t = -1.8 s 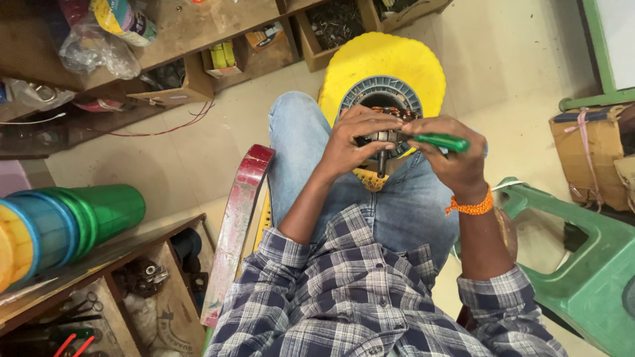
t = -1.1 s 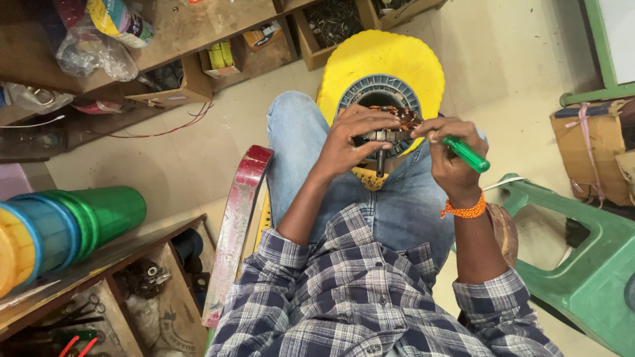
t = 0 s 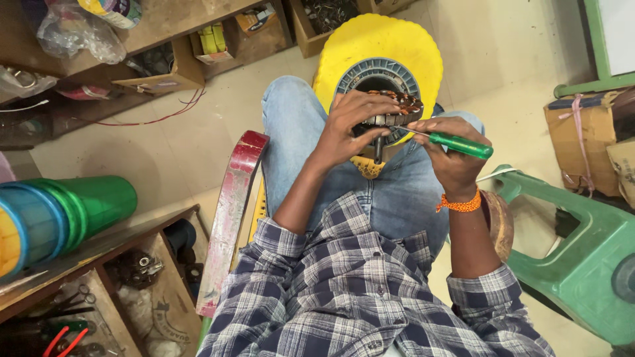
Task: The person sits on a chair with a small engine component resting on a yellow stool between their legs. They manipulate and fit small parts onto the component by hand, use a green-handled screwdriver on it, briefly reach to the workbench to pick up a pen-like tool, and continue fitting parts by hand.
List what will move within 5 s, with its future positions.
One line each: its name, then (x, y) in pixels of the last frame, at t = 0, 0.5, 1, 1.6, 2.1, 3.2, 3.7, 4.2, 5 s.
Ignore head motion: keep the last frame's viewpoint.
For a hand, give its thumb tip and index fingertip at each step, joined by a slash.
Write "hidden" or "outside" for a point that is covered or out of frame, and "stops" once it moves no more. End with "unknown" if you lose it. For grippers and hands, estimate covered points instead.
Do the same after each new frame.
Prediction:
green-handled screwdriver: (449, 142) (441, 143) (433, 155) (437, 157) (429, 161) (457, 125) (449, 112) (439, 120) (450, 120)
right hand: (414, 134)/(432, 127) (406, 134)/(421, 127) (402, 134)/(411, 132) (409, 136)/(417, 134) (405, 139)/(412, 139) (423, 117)/(437, 113) (416, 114)/(421, 105) (410, 119)/(415, 111) (418, 118)/(424, 110)

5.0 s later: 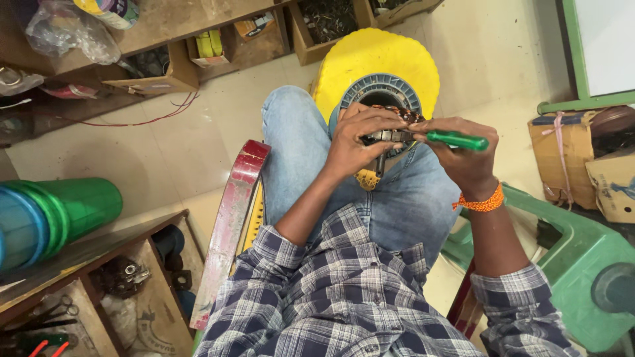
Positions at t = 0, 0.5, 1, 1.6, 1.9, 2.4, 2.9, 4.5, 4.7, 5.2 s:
green-handled screwdriver: (449, 138) (440, 129) (449, 132) (500, 162) (497, 160) (492, 154) (482, 146) outside outside hidden
ballpoint pen: hidden hidden hidden hidden hidden outside outside outside outside (401, 222)
blue pen cap: hidden hidden hidden hidden hidden outside outside hidden hidden (367, 223)
left hand: (398, 148)/(402, 123) (399, 146)/(401, 122) (388, 145)/(391, 121) (447, 251)/(466, 233) (493, 355)/(521, 345) (464, 294)/(478, 289) (361, 223)/(386, 224) outside outside (367, 230)/(366, 213)
right hand: (417, 134)/(424, 127) (412, 129)/(415, 121) (412, 128)/(418, 122) (466, 153)/(475, 152) (459, 151)/(469, 147) (456, 145)/(463, 141) (452, 142)/(457, 129) (500, 147)/(515, 143) (446, 164)/(454, 151) (396, 218)/(365, 202)

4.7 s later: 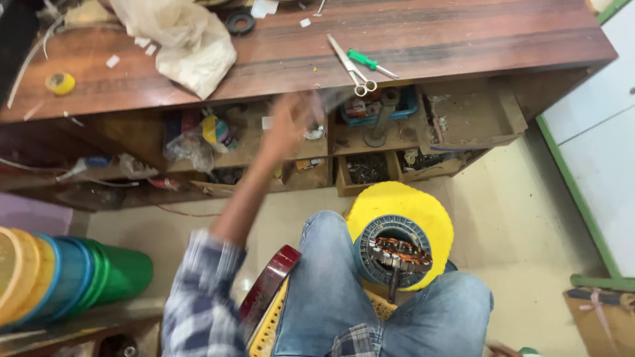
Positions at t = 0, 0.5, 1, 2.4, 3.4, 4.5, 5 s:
ballpoint pen: (332, 99) outside hidden (459, 295) (433, 305) (306, 107) hidden
blue pen cap: hidden (375, 347) (340, 328) hidden (373, 278) hidden hidden
left hand: (322, 122)/(323, 105) outside/(378, 347) (339, 346)/(347, 329) (401, 282)/(404, 263) (380, 256)/(398, 240) (299, 136)/(301, 117) unknown
right hand: (468, 318)/(478, 307) (407, 356)/(379, 334) outside (417, 283)/(421, 280) (409, 298)/(406, 288) (433, 274)/(435, 261) (445, 279)/(444, 275)

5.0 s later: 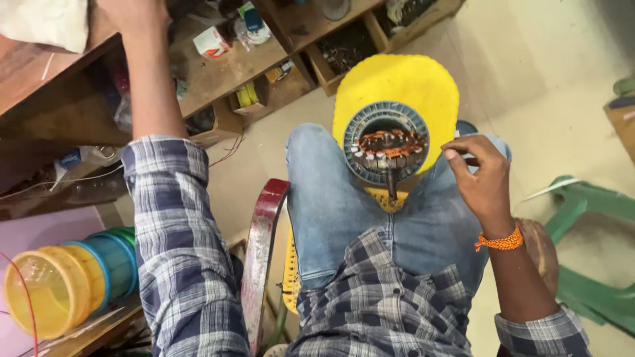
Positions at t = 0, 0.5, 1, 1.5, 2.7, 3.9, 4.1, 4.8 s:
yellow stool: (396, 92) (396, 92) (396, 92) (396, 92) (396, 92) (408, 88) (404, 96) (380, 91)
right hand: (448, 151)/(446, 147) (402, 173)/(408, 158) (430, 172)/(429, 168) (434, 136)/(438, 134) (407, 151)/(414, 149) (405, 161)/(401, 159) (405, 173)/(401, 171) (404, 158)/(398, 154)

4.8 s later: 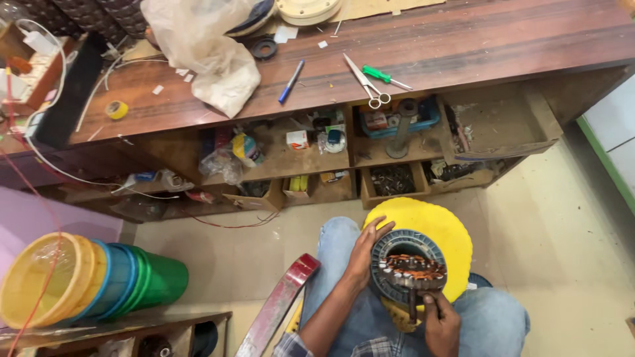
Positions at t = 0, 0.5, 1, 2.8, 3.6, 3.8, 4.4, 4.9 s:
copper-wound motor stator with shaft: (413, 273) (413, 273) (413, 273) (423, 276) (430, 283) (428, 283) (434, 274) (426, 275)
left hand: (371, 223)/(385, 214) (412, 199)/(421, 190) (409, 209)/(409, 204) (451, 278)/(451, 251) (435, 296)/(444, 276) (439, 295)/(444, 275) (445, 260)/(449, 246) (428, 266)/(438, 261)
right hand: (425, 290)/(420, 284) (421, 293)/(412, 292) (430, 313)/(421, 316) (492, 296)/(477, 296) (474, 304)/(471, 308) (461, 277)/(462, 279) (444, 243)/(458, 244) (434, 293)/(445, 282)

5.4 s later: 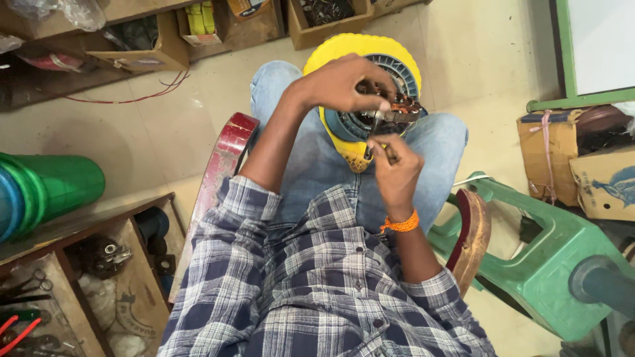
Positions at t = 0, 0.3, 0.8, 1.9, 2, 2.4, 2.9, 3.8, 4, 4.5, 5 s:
left hand: (386, 109)/(393, 97) (395, 135)/(392, 101) (402, 121)/(388, 96) (393, 135)/(381, 105) (395, 133)/(379, 107) (400, 120)/(381, 100) (378, 107)/(385, 100) (393, 132)/(382, 106) (400, 121)/(385, 102) (375, 107)/(384, 99) (388, 136)/(398, 105)
right hand: (374, 143)/(374, 143) (411, 151)/(413, 148) (411, 91)/(414, 88) (415, 145)/(416, 147) (424, 140)/(427, 139) (404, 89)/(410, 89) (386, 121)/(393, 118) (419, 110)/(423, 111) (406, 88)/(413, 89) (390, 124)/(395, 122) (387, 145)/(389, 148)

